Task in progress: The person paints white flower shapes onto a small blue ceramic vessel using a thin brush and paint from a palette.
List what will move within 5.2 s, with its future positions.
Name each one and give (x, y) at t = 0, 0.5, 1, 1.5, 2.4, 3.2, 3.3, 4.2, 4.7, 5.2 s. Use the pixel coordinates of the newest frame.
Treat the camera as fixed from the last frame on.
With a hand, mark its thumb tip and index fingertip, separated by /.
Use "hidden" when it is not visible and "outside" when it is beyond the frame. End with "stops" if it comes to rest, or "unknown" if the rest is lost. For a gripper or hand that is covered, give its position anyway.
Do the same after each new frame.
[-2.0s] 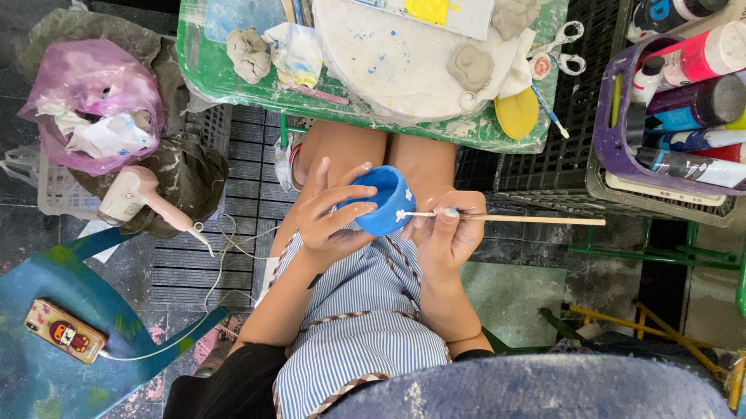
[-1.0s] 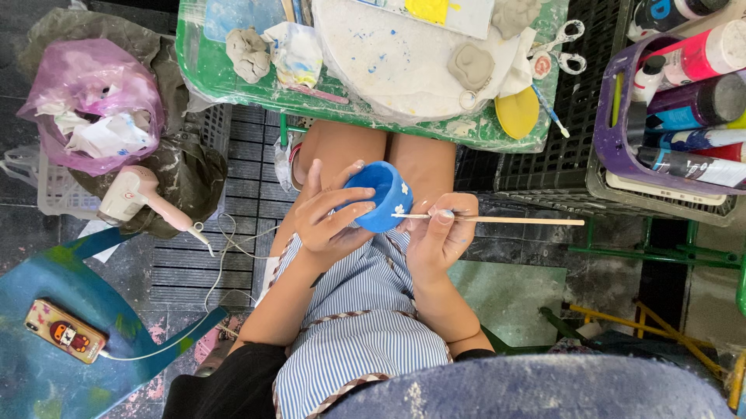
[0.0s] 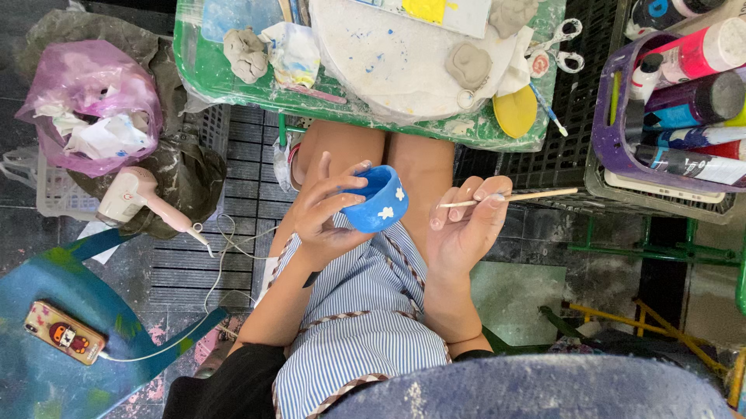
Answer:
thin wooden paintbrush: (507, 198) (489, 238) (491, 236) (493, 233) (496, 229) (496, 211) (496, 210) (502, 210) (498, 212) (495, 211)
right hand: (500, 197)/(479, 197) (447, 229)/(436, 219) (445, 225)/(434, 220) (448, 223)/(436, 218) (452, 220)/(440, 215) (451, 211)/(442, 206) (449, 207)/(441, 204) (458, 207)/(448, 202) (445, 214)/(438, 210) (439, 210)/(432, 207)

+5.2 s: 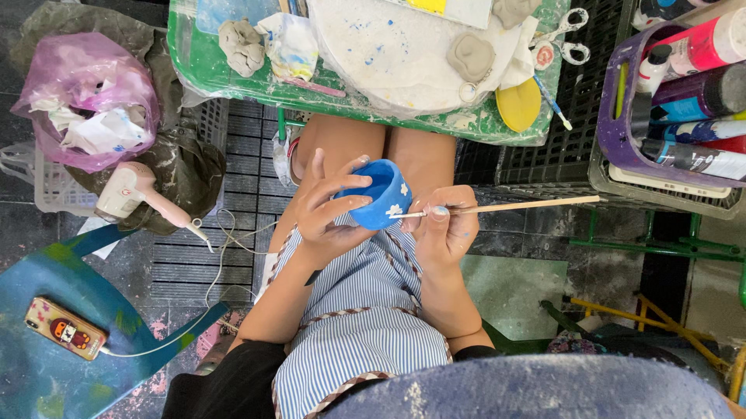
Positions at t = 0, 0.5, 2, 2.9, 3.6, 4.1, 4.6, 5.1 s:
right hand: (439, 207)/(431, 204) (436, 207)/(431, 203) (448, 210)/(441, 205) (440, 208)/(435, 204) (443, 207)/(439, 202) (456, 208)/(444, 205) (460, 208)/(447, 206) (444, 210)/(438, 206)

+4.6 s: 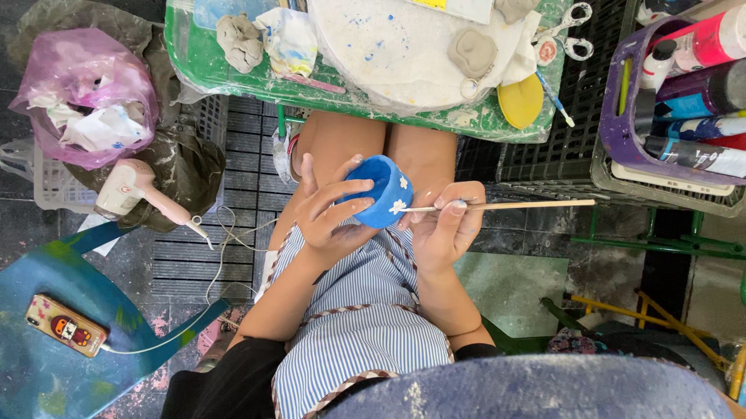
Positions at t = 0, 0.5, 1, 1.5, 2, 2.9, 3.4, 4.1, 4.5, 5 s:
thin wooden paintbrush: (497, 206) (494, 208) (497, 207) (495, 205) (495, 207) (491, 243) (487, 251) (489, 248) stops
right hand: (459, 204)/(446, 201) (444, 206)/(438, 201) (446, 202)/(437, 199) (454, 206)/(442, 204) (444, 205)/(436, 199) (439, 226)/(436, 212) (434, 231)/(433, 214) (441, 229)/(436, 214) stops

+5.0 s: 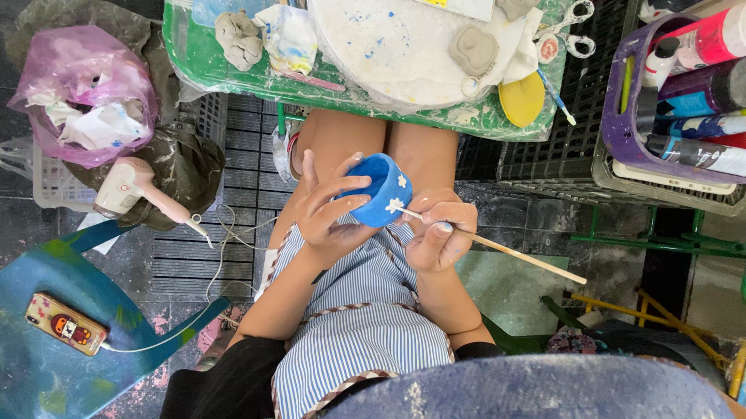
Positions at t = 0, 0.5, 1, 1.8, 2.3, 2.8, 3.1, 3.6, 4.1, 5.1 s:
thin wooden paintbrush: (492, 244) (490, 240) (492, 239) (498, 207) (500, 204) (500, 197) (498, 197) (500, 196) (502, 198) (505, 205)
right hand: (440, 226)/(432, 212) (442, 225)/(436, 210) (442, 222)/(435, 209) (456, 204)/(445, 200) (463, 199)/(450, 196) (473, 195)/(454, 198) (463, 197)/(445, 199) (465, 194)/(448, 196) (473, 195)/(456, 197) (467, 202)/(450, 199)

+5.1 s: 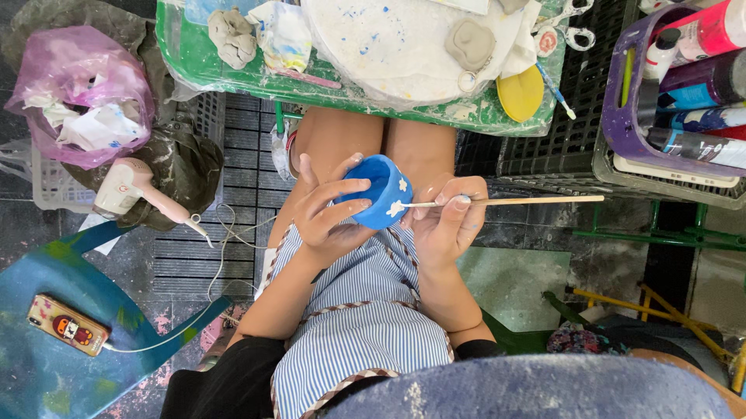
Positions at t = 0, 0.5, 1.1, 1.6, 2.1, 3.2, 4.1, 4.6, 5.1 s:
small blue ceramic vessel: (378, 192) (378, 191) (378, 192) (378, 192) (376, 192) (370, 184) (360, 176) (345, 184) (335, 182)
thin wooden paintbrush: (501, 201) (500, 201) (498, 209) (498, 209) (505, 202) (483, 187) (525, 183) (496, 204) (490, 202)
left hand: (390, 211)/(365, 201) (393, 211)/(367, 198) (396, 211)/(368, 198) (397, 211)/(369, 197) (386, 214)/(361, 193) (376, 207)/(359, 177) (374, 198)/(350, 173) (340, 204)/(335, 160) (329, 198)/(327, 151)
right hand: (464, 199)/(447, 196) (462, 201)/(445, 198) (453, 206)/(442, 198) (452, 207)/(440, 200) (480, 200)/(459, 198) (420, 185)/(421, 184) (490, 164)/(484, 164) (479, 182)/(472, 173) (465, 193)/(467, 188)

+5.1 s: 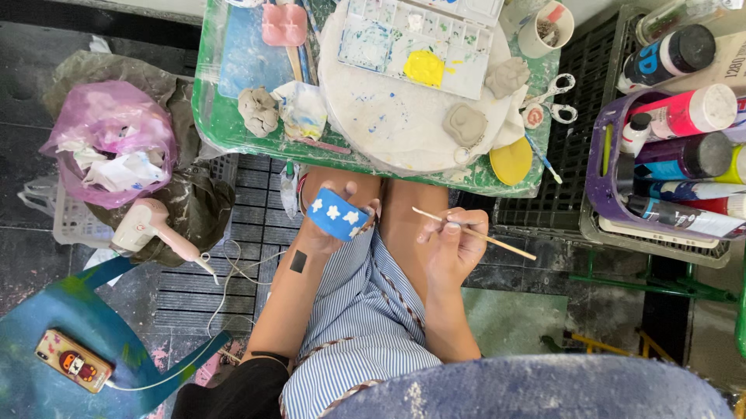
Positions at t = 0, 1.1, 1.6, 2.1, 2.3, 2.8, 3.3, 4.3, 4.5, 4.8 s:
small blue ceramic vessel: (337, 215) (387, 207) (380, 206) (299, 170) (307, 171) (328, 180) (367, 185) (371, 211) (376, 216) (360, 211)
thin wooden paintbrush: (474, 233) (445, 226) (445, 210) (524, 98) (452, 11) outside (451, 220) (492, 237) (492, 267) (492, 264)
left hand: (331, 230)/(330, 188) (377, 218)/(371, 182) (379, 222)/(361, 187) (297, 185)/(276, 157) (313, 189)/(282, 162) (331, 197)/(311, 173) (363, 204)/(353, 176) (372, 228)/(360, 201) (376, 235)/(364, 207) (362, 227)/(344, 187)
right hand: (452, 225)/(454, 221) (393, 230)/(422, 206) (402, 225)/(428, 197) (475, 86)/(461, 77) (445, 7)/outside (441, 4)/outside (406, 208)/(423, 177) (469, 223)/(466, 207) (464, 256)/(460, 244) (471, 250)/(474, 241)

